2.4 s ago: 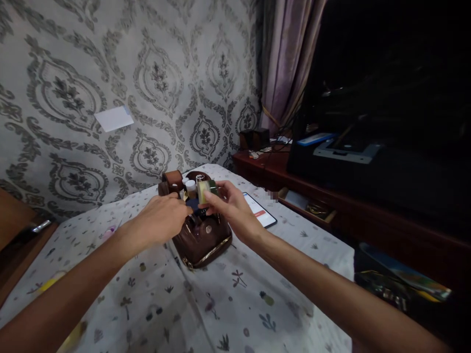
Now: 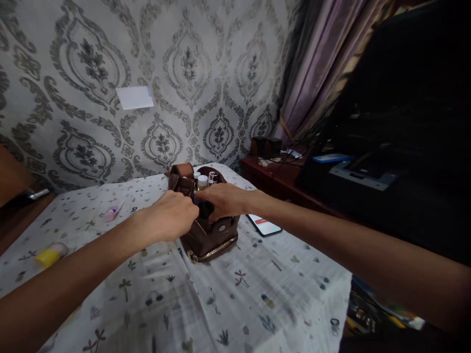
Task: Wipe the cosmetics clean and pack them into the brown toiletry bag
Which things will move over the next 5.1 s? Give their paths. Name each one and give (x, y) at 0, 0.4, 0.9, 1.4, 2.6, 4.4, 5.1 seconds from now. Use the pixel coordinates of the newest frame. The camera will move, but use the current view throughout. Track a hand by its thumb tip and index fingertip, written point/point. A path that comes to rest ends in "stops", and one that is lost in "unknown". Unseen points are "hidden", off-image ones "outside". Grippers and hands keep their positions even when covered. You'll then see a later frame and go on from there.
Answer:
left hand: (179, 218)/(182, 225) (187, 213)/(196, 210) (181, 214)/(185, 220) (180, 215)/(184, 221) (181, 214)/(185, 220) (194, 211)/(193, 199) (192, 212)/(192, 202)
right hand: (209, 221)/(197, 204) (207, 222)/(202, 206) (207, 223)/(199, 205) (207, 223)/(200, 206) (206, 227)/(203, 208) (207, 220)/(201, 220) (207, 221)/(213, 223)

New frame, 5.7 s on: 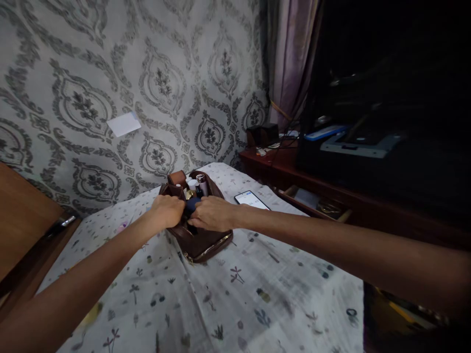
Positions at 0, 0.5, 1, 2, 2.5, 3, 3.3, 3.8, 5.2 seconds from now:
left hand: (178, 214)/(180, 211) (182, 218)/(181, 215) (179, 218)/(179, 213) (167, 222)/(186, 216) (176, 228)/(193, 219) (175, 228)/(194, 216) (177, 236)/(191, 222) (131, 285)/(141, 273) (126, 226)/(125, 227)
right hand: (189, 222)/(198, 223) (189, 222)/(199, 221) (190, 223)/(200, 222) (207, 236)/(197, 227) (219, 239)/(208, 241) (222, 241)/(208, 244) (219, 241)/(205, 237) (199, 264)/(186, 262) (136, 304)/(133, 300)

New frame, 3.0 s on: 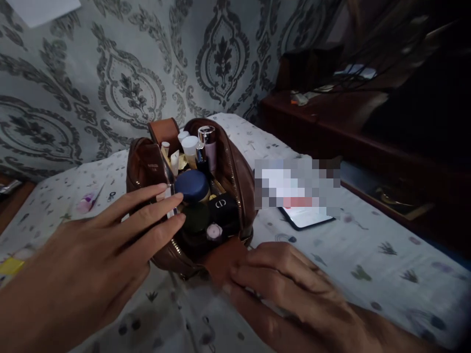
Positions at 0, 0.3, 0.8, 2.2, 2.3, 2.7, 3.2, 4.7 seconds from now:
pink and white cream tube: (88, 200) (88, 200) (88, 200) (91, 200) (98, 205) (129, 260) (128, 267) (125, 260)
blue wiping cloth: hidden (138, 257) (138, 257) hidden hidden (132, 256) (137, 235) (144, 230)
left hand: (141, 247)/(185, 221) (145, 265)/(177, 244) (62, 341)/(82, 315) (81, 206)/(85, 205) (88, 211)/(92, 208) (102, 260)/(105, 262) (84, 279)/(99, 262) (94, 260)/(101, 256)
right hand: (253, 300)/(217, 298) (243, 294)/(210, 286) outside (92, 336)/(90, 323) (95, 324)/(92, 307) (114, 286)/(111, 254) (112, 294)/(112, 271) (108, 286)/(122, 272)

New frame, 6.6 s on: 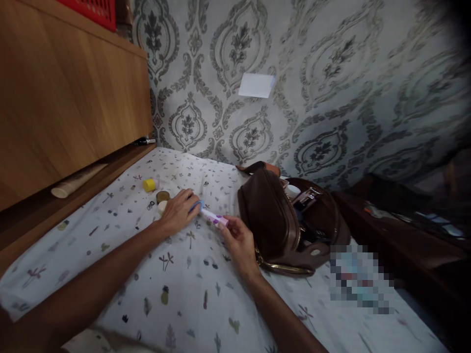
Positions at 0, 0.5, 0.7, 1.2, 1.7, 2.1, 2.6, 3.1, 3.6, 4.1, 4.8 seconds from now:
pink and white cream tube: (212, 217) (217, 222) (213, 221) (210, 221) (211, 220) (213, 223) (209, 226) (207, 231) (213, 241) (213, 242) (221, 236)
blue wiping cloth: (196, 206) (208, 218) (203, 214) (197, 210) hidden hidden hidden (197, 223) (203, 232) (197, 236) (194, 230)
left hand: (200, 203)/(199, 206) (211, 217)/(209, 218) (204, 211)/(203, 214) (203, 205)/(202, 211) (200, 205)/(199, 210) (208, 212)/(206, 218) (201, 212)/(199, 217) (208, 214)/(200, 223) (217, 213)/(221, 212) (213, 209)/(210, 218) (210, 206)/(212, 213)
right hand: (219, 223)/(221, 219) (216, 225)/(218, 218) (216, 225)/(216, 220) (214, 230)/(213, 220) (214, 227)/(218, 220) (212, 231)/(215, 218) (212, 230)/(216, 218) (216, 224)/(216, 221) (223, 218)/(223, 206) (205, 237)/(210, 215) (221, 223)/(210, 226)

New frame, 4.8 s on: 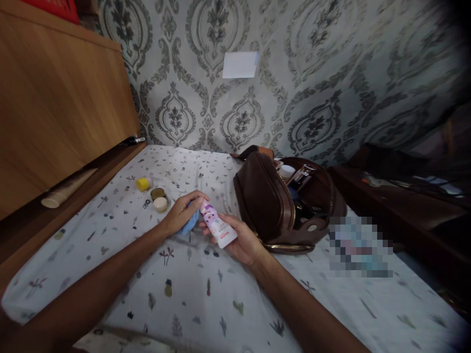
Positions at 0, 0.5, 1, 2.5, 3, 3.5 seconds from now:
pink and white cream tube: (217, 225) (212, 219) (211, 220) (204, 230) (203, 231) (216, 213)
left hand: (203, 197)/(207, 204) (206, 202)/(203, 210) (205, 200)/(201, 209) (204, 195)/(207, 203) (208, 199)/(210, 201) (210, 204)/(211, 206)
right hand: (215, 212)/(205, 217) (207, 219)/(206, 220) (212, 226)/(206, 209) (208, 220)/(206, 215) (206, 225)/(208, 207) (219, 209)/(229, 200)

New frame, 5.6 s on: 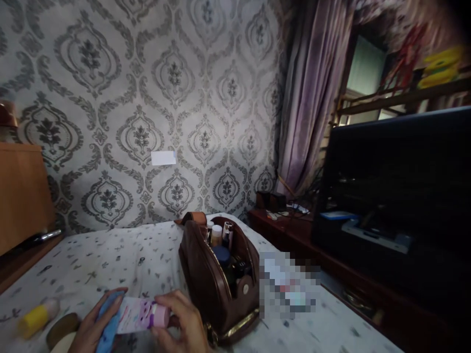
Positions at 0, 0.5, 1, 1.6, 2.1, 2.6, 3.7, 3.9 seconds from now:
pink and white cream tube: (141, 315) (147, 300) (190, 296) (269, 252) (257, 252) (252, 255) (233, 280) (233, 280)
blue wiping cloth: (109, 322) (129, 324) (154, 339) (240, 319) (221, 322) (218, 323) (216, 324) (217, 327)
brown leather toiletry bag: (219, 277) (219, 277) (219, 277) (219, 277) (221, 265) stops
left hand: (127, 297)/(122, 293) (136, 303)/(131, 302) (176, 321)/(166, 296) (212, 316)/(229, 298) (210, 326)/(236, 311) (210, 333)/(236, 305) stops
right hand: (151, 336)/(155, 300) (146, 344)/(152, 313) (203, 321)/(201, 296) (277, 249)/(277, 236) (257, 249)/(256, 243) (250, 241)/(254, 245) (226, 266)/(235, 283) (233, 271)/(237, 287)

